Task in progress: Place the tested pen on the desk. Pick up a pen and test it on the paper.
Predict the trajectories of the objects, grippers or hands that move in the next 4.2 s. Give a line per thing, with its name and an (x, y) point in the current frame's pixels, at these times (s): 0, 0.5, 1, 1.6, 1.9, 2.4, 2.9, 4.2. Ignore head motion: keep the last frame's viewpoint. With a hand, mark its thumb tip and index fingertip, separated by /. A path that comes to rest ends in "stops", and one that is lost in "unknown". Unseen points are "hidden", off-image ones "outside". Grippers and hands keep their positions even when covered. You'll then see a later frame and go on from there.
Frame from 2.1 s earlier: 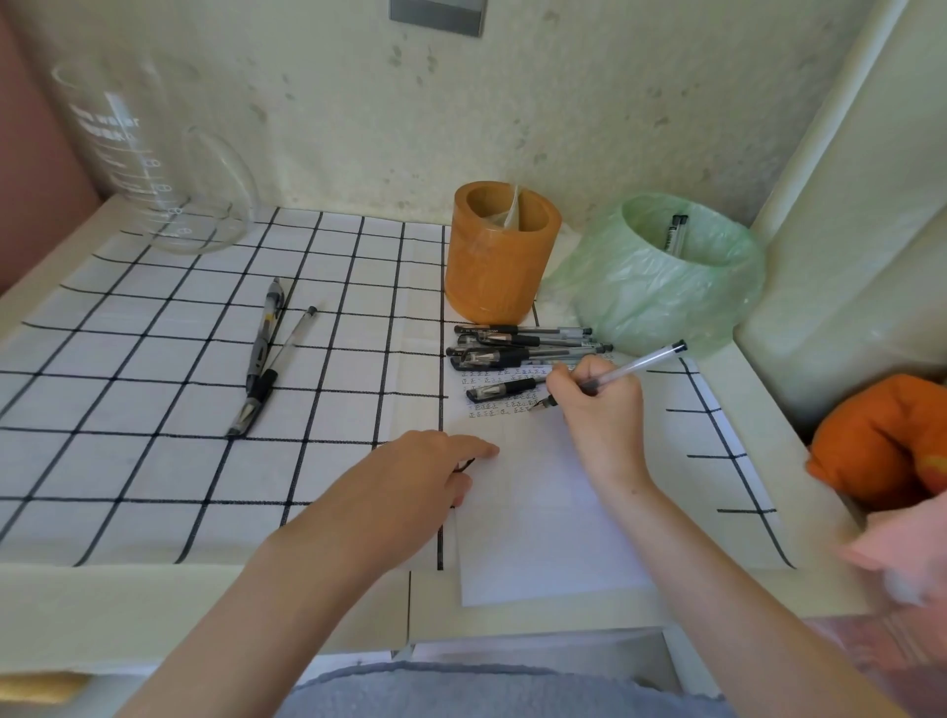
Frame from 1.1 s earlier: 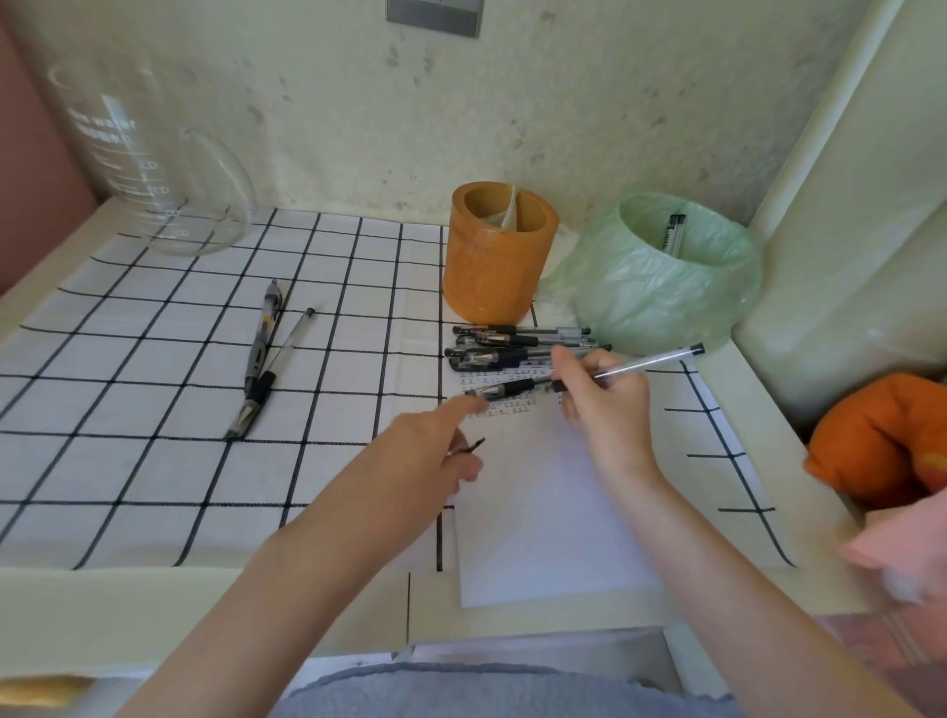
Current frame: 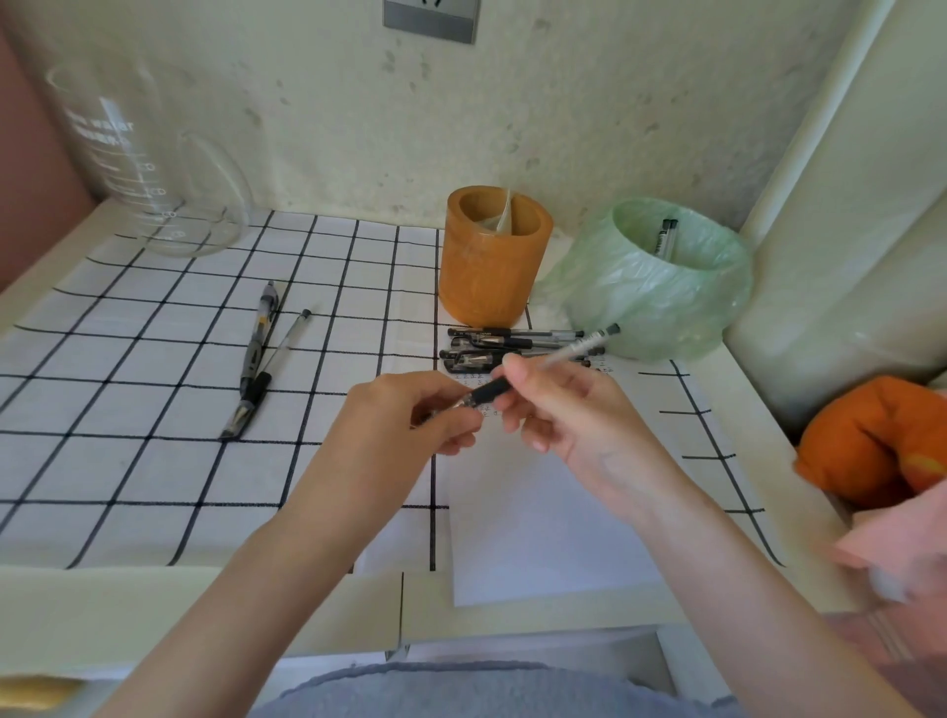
clear capped pen with black grip: (536, 366) (534, 370) (529, 381) (518, 379) (525, 388) stops
clear capped pen with black grip: (266, 373) (266, 373) (266, 373) (266, 373) (266, 373) (275, 359) (474, 361) (578, 352)
left hand: (479, 409)/(488, 406) (477, 401)/(466, 430) (483, 410)/(471, 442) (481, 396)/(466, 439) (364, 379)/(368, 377) (271, 414)/(275, 381) (417, 410)/(420, 374) (514, 395)/(512, 396)
right hand: (509, 370)/(493, 387) (514, 374)/(490, 385) (513, 384)/(487, 393) (502, 369)/(481, 393) (517, 357)/(501, 370) (529, 367)/(505, 370) (491, 362)/(465, 387) (562, 327)/(554, 352)

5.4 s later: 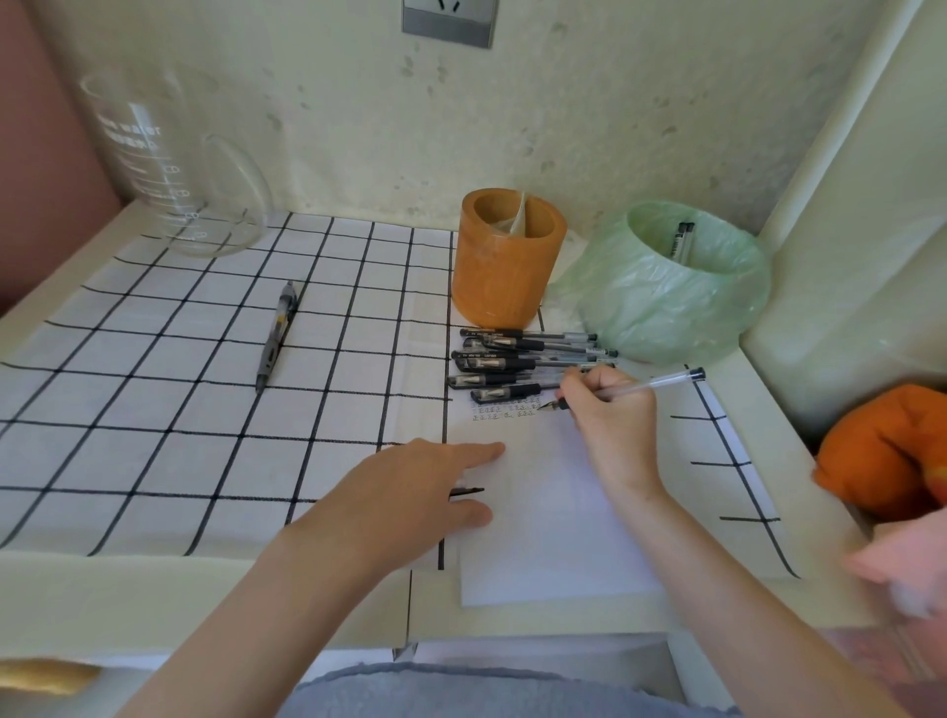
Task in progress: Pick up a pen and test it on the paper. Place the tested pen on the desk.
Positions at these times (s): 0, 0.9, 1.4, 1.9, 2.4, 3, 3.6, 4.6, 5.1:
clear capped pen with black grip: (623, 389) (623, 389) (622, 388) (643, 378) (591, 364) (550, 385) (517, 376) (516, 354) (540, 373)
grey retractable pen: (277, 335) (277, 335) (277, 335) (277, 335) (277, 335) (277, 335) (277, 335) (271, 334) (375, 373)
left hand: (501, 492)/(518, 419) (497, 490)/(517, 419) (499, 487)/(518, 423) (487, 428)/(494, 358) (500, 418)/(484, 391) (490, 415)/(484, 427) (486, 402)/(469, 416) (302, 377)/(294, 347) (343, 396)/(367, 384)
right hand: (567, 374)/(569, 409) (568, 382)/(564, 407) (566, 384)/(567, 408) (554, 347)/(569, 362) (559, 350)/(555, 376) (522, 388)/(515, 404) (499, 374)/(489, 395) (539, 357)/(512, 365) (538, 361)/(510, 366)

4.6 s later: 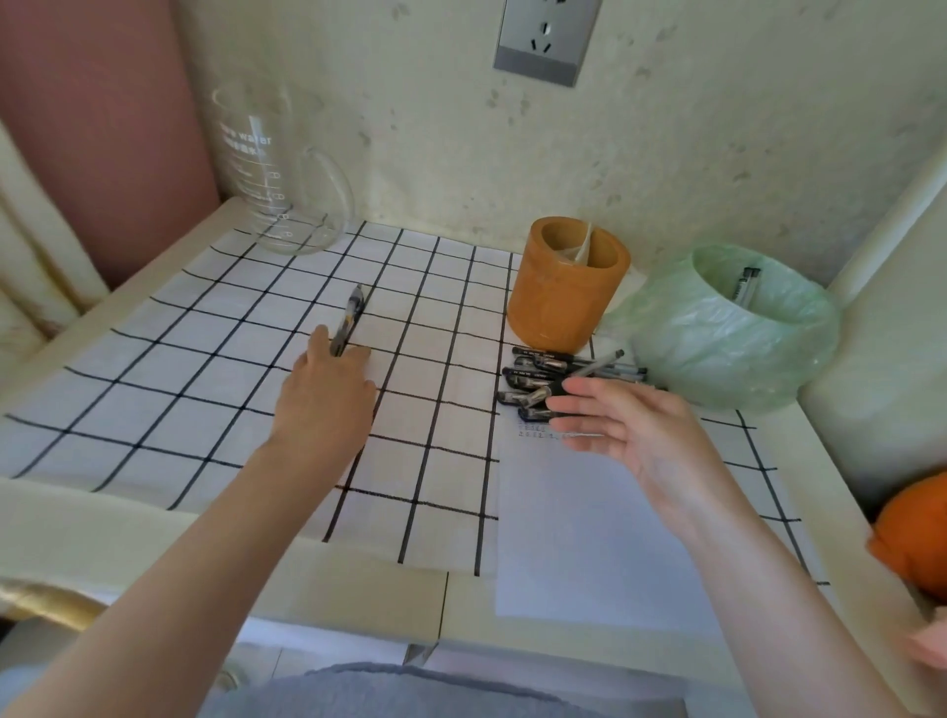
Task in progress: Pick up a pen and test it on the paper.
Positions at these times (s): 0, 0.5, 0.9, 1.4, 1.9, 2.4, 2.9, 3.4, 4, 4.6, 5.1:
clear capped pen with black grip: (574, 378) (597, 399) (629, 479) (628, 419) (641, 420) (658, 421) stops
grey retractable pen: (343, 332) (436, 379) (567, 407) (580, 422) (592, 410) (668, 450) (655, 407) (709, 419) (684, 412) stops
left hand: (363, 374)/(358, 346) (400, 397)/(424, 388) (517, 454)/(528, 441) (526, 461)/(541, 449) (534, 461)/(547, 451) (531, 461)/(544, 450) (549, 493)/(574, 445) (553, 527)/(574, 446) stops
right hand: (592, 383)/(564, 388) (591, 387)/(562, 389) (597, 389)/(589, 423) (626, 427)/(610, 418) (646, 362)/(592, 394) (703, 364)/(713, 402) (659, 377)/(611, 372) (624, 400)/(642, 403) (599, 380)/(604, 418) (611, 402)/(622, 438) (611, 408)/(636, 434)

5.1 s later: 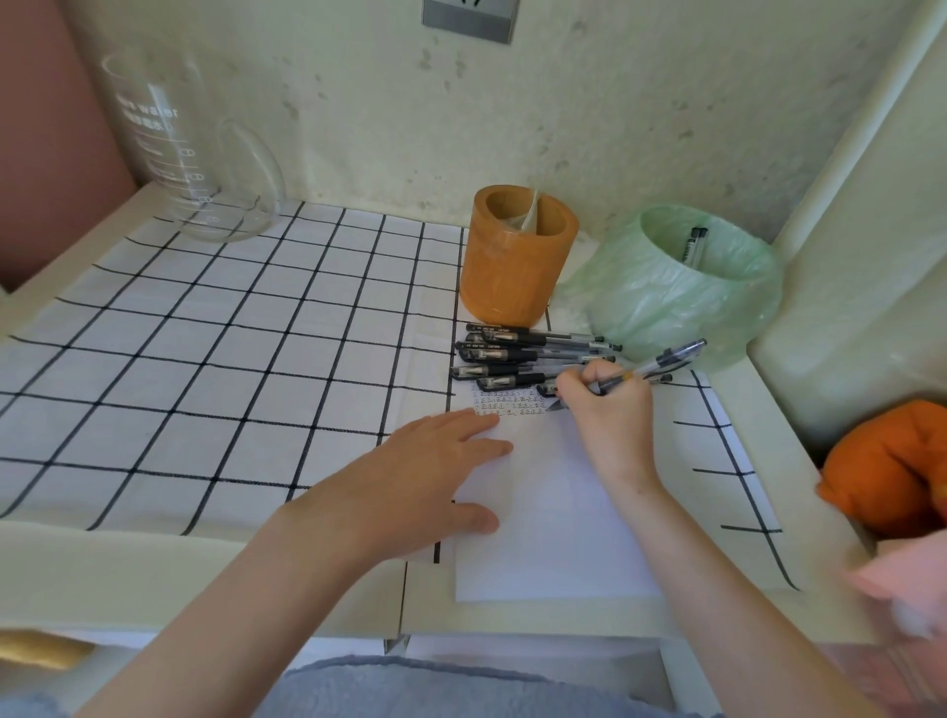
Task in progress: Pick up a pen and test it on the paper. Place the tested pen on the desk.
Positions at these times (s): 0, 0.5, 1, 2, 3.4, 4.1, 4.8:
grey retractable pen: (629, 376) (628, 376) (629, 376) (628, 377) (626, 384) (607, 426) (579, 408)
left hand: (510, 507)/(532, 420) (509, 506)/(531, 419) (508, 507)/(530, 423) (510, 507)/(532, 420) (508, 507)/(532, 423) (510, 506)/(531, 422) (504, 473)/(521, 412)
right hand: (569, 379)/(593, 403) (567, 379)/(592, 402) (569, 382)/(601, 400) (566, 381)/(599, 400) (582, 352)/(567, 354) (646, 333)/(648, 385) (607, 398)/(630, 384)

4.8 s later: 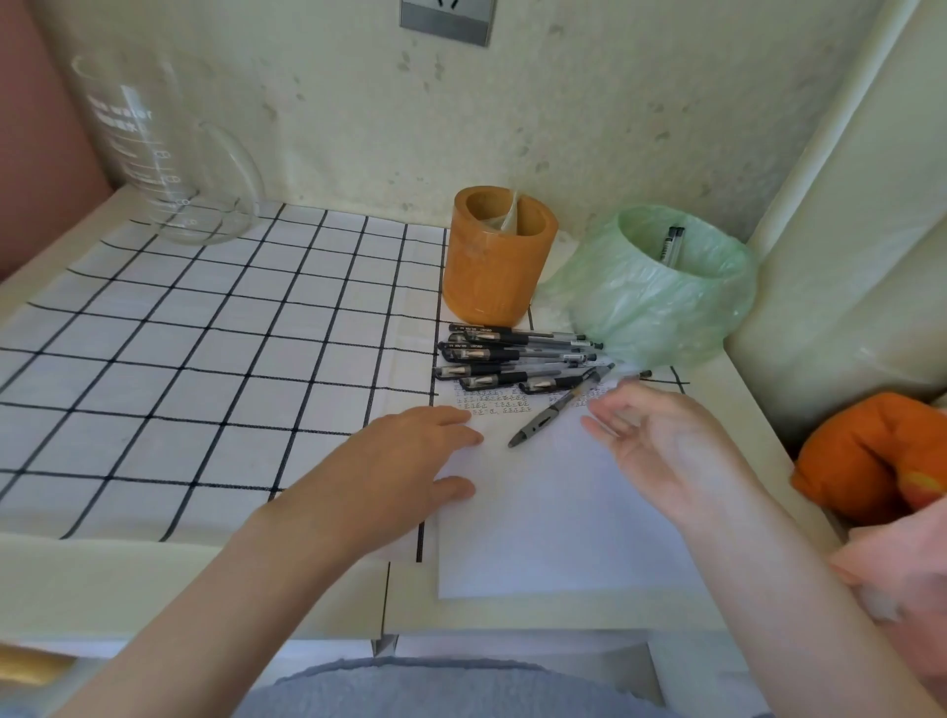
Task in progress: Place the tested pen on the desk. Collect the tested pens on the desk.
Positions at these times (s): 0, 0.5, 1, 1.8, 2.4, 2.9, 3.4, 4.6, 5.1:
grey retractable pen: (559, 406) (581, 395) (576, 385) hidden hidden hidden hidden hidden hidden
bunch of black pens: (519, 355) (519, 355) (519, 358) (510, 372) (535, 393) (573, 325) (658, 301) (597, 360) (500, 386)
left hand: (486, 471)/(503, 411) (482, 466)/(498, 411) (480, 465)/(497, 410) (473, 468)/(491, 408) (472, 473)/(488, 409) (471, 467)/(487, 408) (476, 452)/(490, 400) (484, 322)/(493, 269) (536, 264)/(576, 248)
right hand: (587, 395)/(609, 381) (574, 402)/(563, 390) (538, 384)/(531, 314) (520, 404)/(513, 345) (523, 417)/(530, 380) (544, 340)/(554, 327) (586, 322)/(583, 331) (539, 370)/(545, 376) (433, 425)/(440, 415)

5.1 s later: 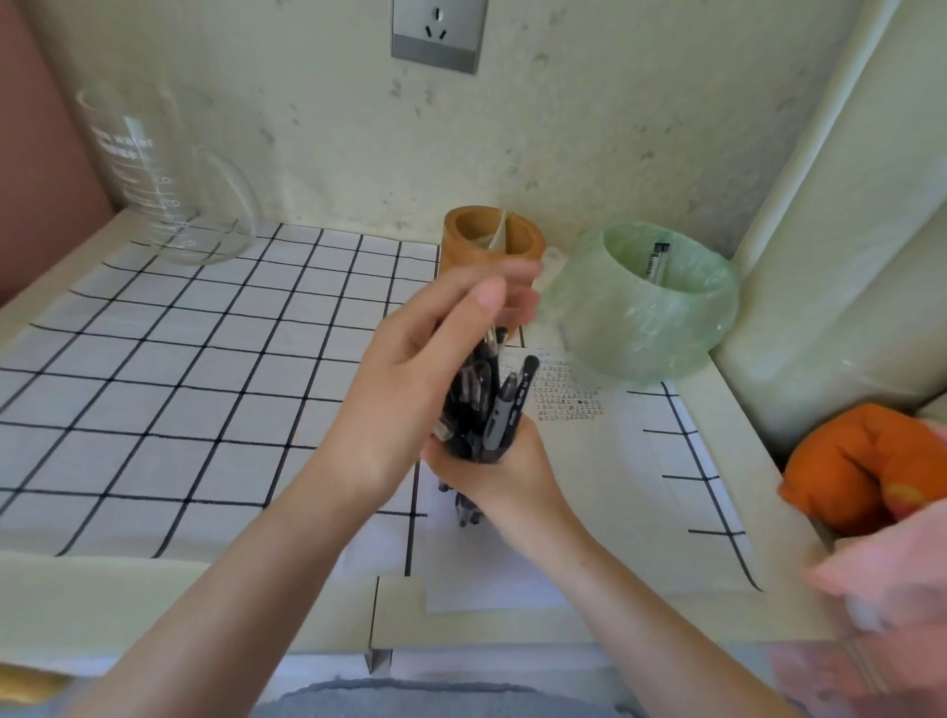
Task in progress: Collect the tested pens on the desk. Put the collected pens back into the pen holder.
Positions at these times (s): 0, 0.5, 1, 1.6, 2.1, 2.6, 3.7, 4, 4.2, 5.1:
bunch of black pens: (476, 406) (481, 412) (476, 410) (529, 396) (612, 397) (603, 398) (629, 393) (634, 396) (630, 400) (606, 362)
orange pen holder: (490, 262) (490, 262) (490, 262) (490, 262) (490, 262) (488, 273) (484, 339) (471, 396) (476, 402) (492, 421)
left hand: (510, 288)/(551, 272) (529, 331)/(564, 300) (531, 337)/(523, 265) (502, 326)/(488, 268) (462, 301)/(441, 257) (502, 306)/(454, 228) (523, 380)/(431, 279) (513, 446)/(414, 330) (518, 456)/(415, 338) (516, 295)/(494, 230)
right hand: (421, 441)/(426, 431) (414, 448)/(424, 446) (420, 448)/(434, 432) (475, 412)/(483, 422) (553, 397)/(550, 401) (544, 396)/(541, 400) (564, 387)/(557, 390) (567, 390)/(559, 395) (565, 395)/(554, 396) (557, 331)/(519, 349)

